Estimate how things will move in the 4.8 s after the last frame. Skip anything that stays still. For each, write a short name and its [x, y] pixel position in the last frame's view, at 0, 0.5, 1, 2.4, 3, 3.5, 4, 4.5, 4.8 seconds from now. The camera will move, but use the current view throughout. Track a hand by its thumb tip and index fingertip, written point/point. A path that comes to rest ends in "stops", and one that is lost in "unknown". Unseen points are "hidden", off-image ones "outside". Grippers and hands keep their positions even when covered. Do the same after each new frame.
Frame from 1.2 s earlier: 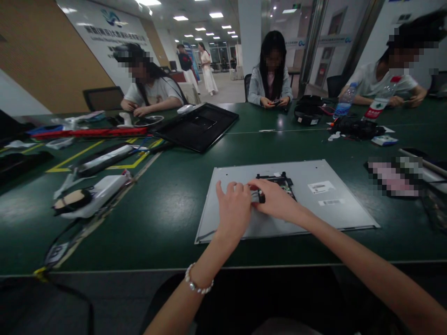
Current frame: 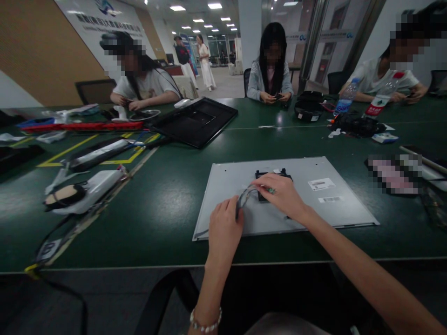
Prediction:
silver LCD panel: [279, 195] [279, 195] [279, 195] [279, 195] [279, 195] [275, 193] [234, 191] [198, 192] [197, 191]
long grey tape strip: [246, 194] [243, 201] [244, 202] [246, 201] [152, 189] stops
left hand: [239, 211]/[240, 199] [240, 213]/[241, 199] [240, 214]/[244, 201] [244, 206]/[241, 199] [212, 210]/[200, 197] [202, 210]/[186, 198] [166, 213]/[137, 211] [170, 215]/[140, 212] [171, 210]/[140, 211]
right hand: [259, 188]/[250, 187] [255, 202]/[248, 205] [255, 206]/[251, 208] [290, 230]/[278, 208] [355, 173]/[346, 170] [366, 172]/[347, 167] [312, 175]/[304, 163] [252, 200]/[255, 173] [239, 231]/[232, 198]

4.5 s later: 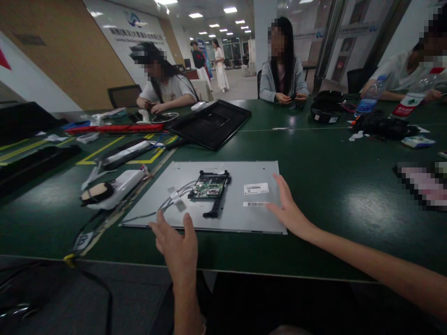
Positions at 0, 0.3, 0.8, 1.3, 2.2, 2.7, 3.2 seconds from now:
silver LCD panel: [215, 194] [213, 192] [211, 187] stops
circuit board in black bracket: [209, 188] [209, 188] [209, 188] [207, 179] [202, 167] [205, 164] [208, 161]
long grey tape strip: [176, 198] [176, 198] [176, 198] [176, 198] hidden hidden [174, 182]
left hand: [189, 215]/[162, 211] [189, 210]/[161, 209] [197, 204]/[169, 195] [216, 198]/[211, 177] [205, 156]/[205, 155] unknown
right hand: [268, 205]/[272, 176] [254, 236]/[248, 201] [249, 225]/[243, 198] unknown

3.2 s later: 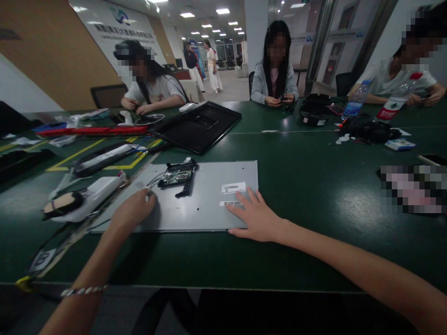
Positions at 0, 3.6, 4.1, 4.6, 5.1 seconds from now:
silver LCD panel: [192, 194] [217, 198] [230, 204] [242, 207] [252, 207]
long grey tape strip: [151, 193] [171, 159] stops
left hand: [155, 196]/[150, 194] [164, 177]/[154, 183] [171, 180]/[163, 186] [187, 180]/[178, 186] [196, 178]/[187, 186]
right hand: [229, 235]/[226, 206] [275, 157]/[275, 153] [296, 167]/[295, 160] [318, 168]/[318, 159] [325, 167]/[323, 161]

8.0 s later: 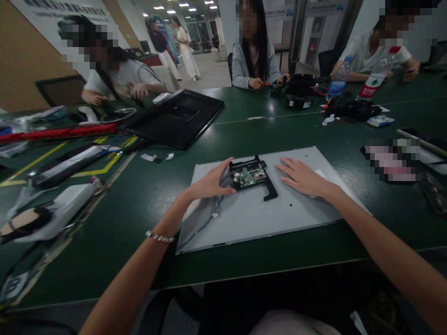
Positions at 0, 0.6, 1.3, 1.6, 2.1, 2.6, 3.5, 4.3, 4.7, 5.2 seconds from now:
circuit board in black bracket: [249, 175] [261, 180] [265, 184] stops
small white tape piece: [170, 156] [170, 156] [170, 156] [170, 156] [170, 156] [170, 156] [170, 155] [229, 160] [270, 164] [270, 164]
left hand: [235, 191]/[233, 158] [245, 197]/[245, 162] [249, 202]/[248, 167] [228, 178]/[226, 156] [165, 167]/[156, 158] [164, 157]/[164, 152] [170, 158]/[169, 162] [259, 165]/[258, 168] [264, 166]/[264, 169] [266, 167]/[268, 168]
right hand: [282, 180]/[275, 166] [282, 175]/[275, 160] [272, 195]/[266, 163] [273, 196]/[267, 164] [274, 196]/[269, 161] stops

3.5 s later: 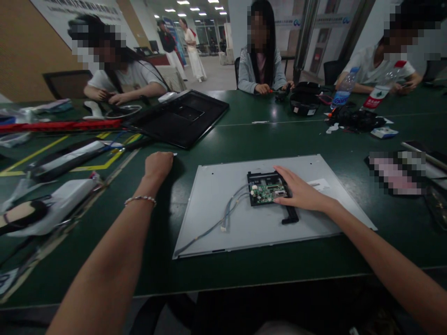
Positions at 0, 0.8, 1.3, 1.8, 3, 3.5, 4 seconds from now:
small white tape piece: [174, 154] [237, 164] [275, 169] [274, 169] [272, 172] stops
left hand: [173, 158]/[172, 162] [263, 169]/[262, 173] [268, 171]/[268, 174] [270, 172]/[272, 173] unknown
right hand: [276, 201]/[273, 166] [277, 202]/[275, 164] [276, 202]/[276, 164] [277, 202]/[275, 164] [279, 195]/[275, 166] stops

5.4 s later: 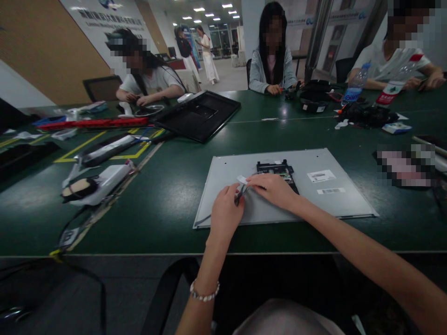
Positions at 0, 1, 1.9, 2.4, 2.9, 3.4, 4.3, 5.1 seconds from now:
silver LCD panel: [278, 186] [278, 186] [278, 186] [278, 186] [278, 186] [277, 188] [240, 182] [212, 178]
left hand: [241, 197]/[243, 186] [239, 200]/[246, 188] [242, 196]/[247, 190] [246, 194]/[244, 184] [221, 192]/[207, 173] [204, 207]/[193, 192] [180, 197]/[160, 187] [188, 199]/[171, 187]
right hand: [253, 187]/[244, 189] [250, 197]/[245, 198] [255, 224]/[246, 202] [297, 203]/[289, 176] [343, 168]/[337, 159] [350, 168]/[345, 161] [289, 196]/[285, 177] [252, 198]/[248, 180]

